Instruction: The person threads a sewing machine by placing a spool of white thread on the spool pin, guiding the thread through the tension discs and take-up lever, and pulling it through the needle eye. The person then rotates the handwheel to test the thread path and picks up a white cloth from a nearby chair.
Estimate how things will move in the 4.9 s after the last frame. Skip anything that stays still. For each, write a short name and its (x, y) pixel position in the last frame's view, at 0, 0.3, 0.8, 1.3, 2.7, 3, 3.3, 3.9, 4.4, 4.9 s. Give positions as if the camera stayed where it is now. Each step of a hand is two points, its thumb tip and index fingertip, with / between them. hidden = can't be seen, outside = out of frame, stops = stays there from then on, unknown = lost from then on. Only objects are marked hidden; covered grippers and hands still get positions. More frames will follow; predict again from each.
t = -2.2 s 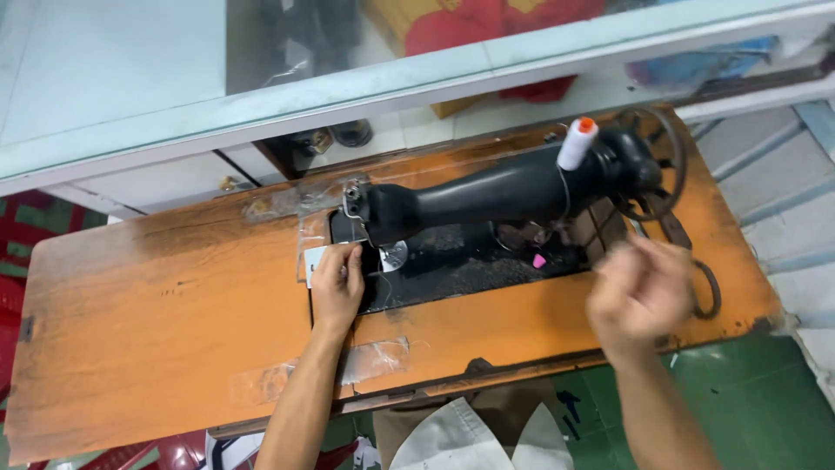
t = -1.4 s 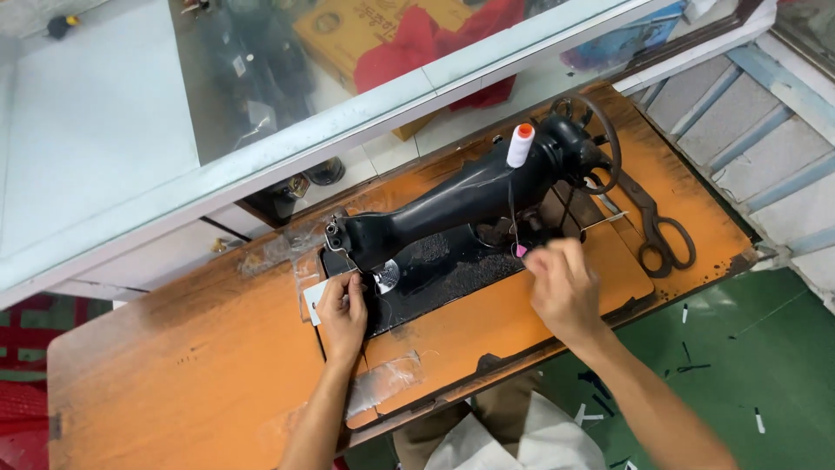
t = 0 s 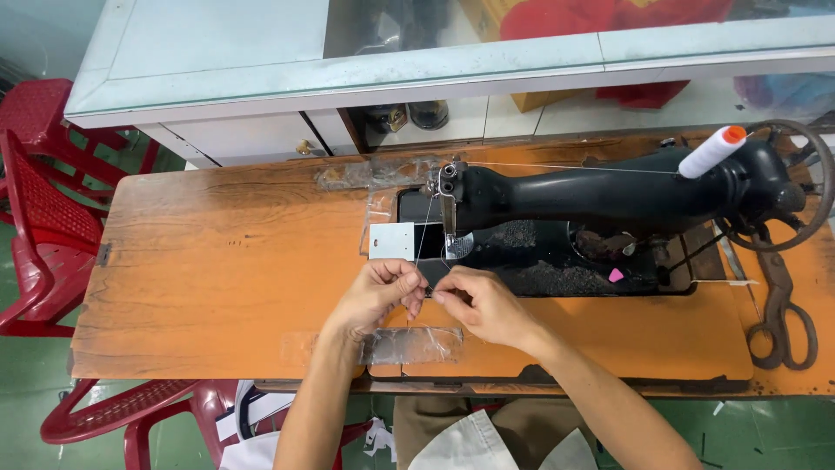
white sewing thread: (421, 248) (438, 267) (452, 257) (426, 197) (412, 185) (415, 185) (416, 184) (416, 196) (411, 226) (451, 181)
left hand: (419, 274)/(422, 284) (434, 276)/(439, 285) (487, 310)/(493, 295) (397, 196)/(412, 198) (414, 160)/(421, 160) (419, 159)/(426, 162) (423, 164)/(429, 167) (399, 191)/(431, 182) (425, 195)/(429, 191) (445, 182)/(441, 182)
right hand: (437, 296)/(435, 295) (466, 316)/(464, 323) (496, 311)/(499, 313) (501, 255)/(503, 225) (491, 227)/(494, 214) (489, 226)/(492, 216) (486, 223)/(489, 218) (419, 191)/(434, 171) (374, 288)/(384, 294) (403, 266)/(407, 274)

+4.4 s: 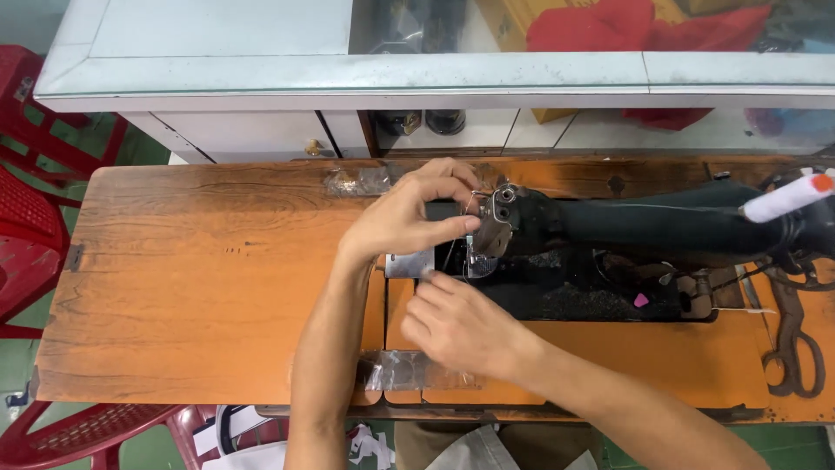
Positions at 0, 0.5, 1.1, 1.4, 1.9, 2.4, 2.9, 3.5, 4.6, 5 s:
white sewing thread: (451, 252) (489, 197) (492, 284) (481, 257) (491, 221) (485, 224) (475, 223) (475, 224) (520, 267) (490, 284)
left hand: (471, 220)/(474, 215) (481, 203)/(477, 202) (493, 336)/(506, 327) (468, 270)/(471, 274) (452, 277)/(444, 293) (453, 279)/(446, 294) (457, 284)/(452, 294) (465, 279)/(459, 284) (504, 293)/(502, 279) (506, 316)/(509, 316)
right hand: (407, 317)/(415, 323) (426, 288)/(430, 295) (515, 323)/(515, 326) (496, 230)/(509, 208) (488, 237)/(495, 225) (505, 231)/(498, 225) (489, 249)/(496, 236) (481, 260)/(486, 242) (508, 287)/(512, 290) unknown

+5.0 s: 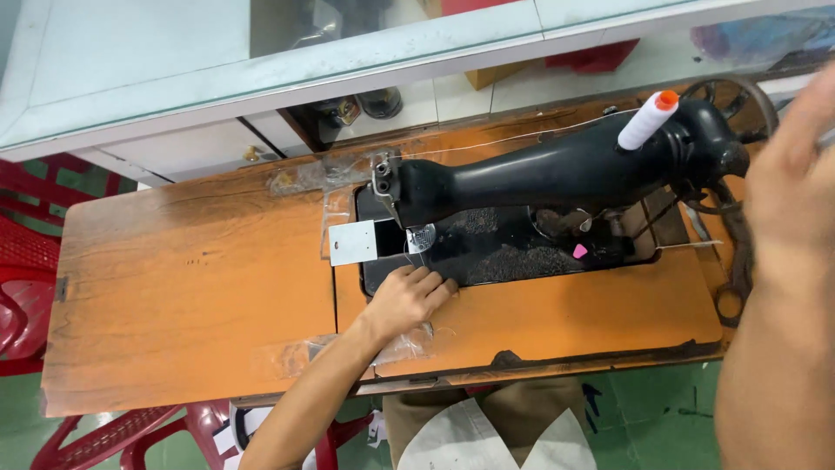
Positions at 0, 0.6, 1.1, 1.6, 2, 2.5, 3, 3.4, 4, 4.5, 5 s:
white sewing thread: (411, 255) (412, 259) (410, 262) (447, 307) (464, 220) (467, 165) (467, 165) hidden hidden hidden hidden
metal slide plate: (352, 243) (352, 243) (352, 243) (352, 243) (352, 243) (356, 241) (384, 238) stops
white cloth: (239, 461) (239, 461) (239, 461) (239, 461) (239, 461) (239, 461) (239, 461) (239, 461) (239, 461) outside outside
left hand: (447, 284)/(449, 284) (450, 278)/(440, 278) (447, 286)/(446, 286) (481, 356)/(481, 354) (392, 253)/(383, 239) (397, 283)/(362, 247) (434, 287)/(405, 243) (376, 388)/(366, 365) outside/(336, 453) outside outside

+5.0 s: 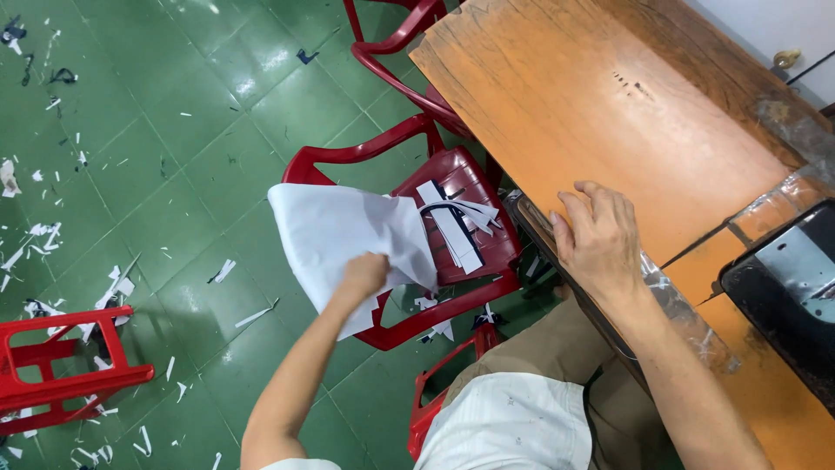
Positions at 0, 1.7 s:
white cloth: (346, 242) (715, 182)
left hand: (383, 269)/(380, 269) outside
right hand: (554, 211)/(563, 197) (750, 340)/(741, 340)

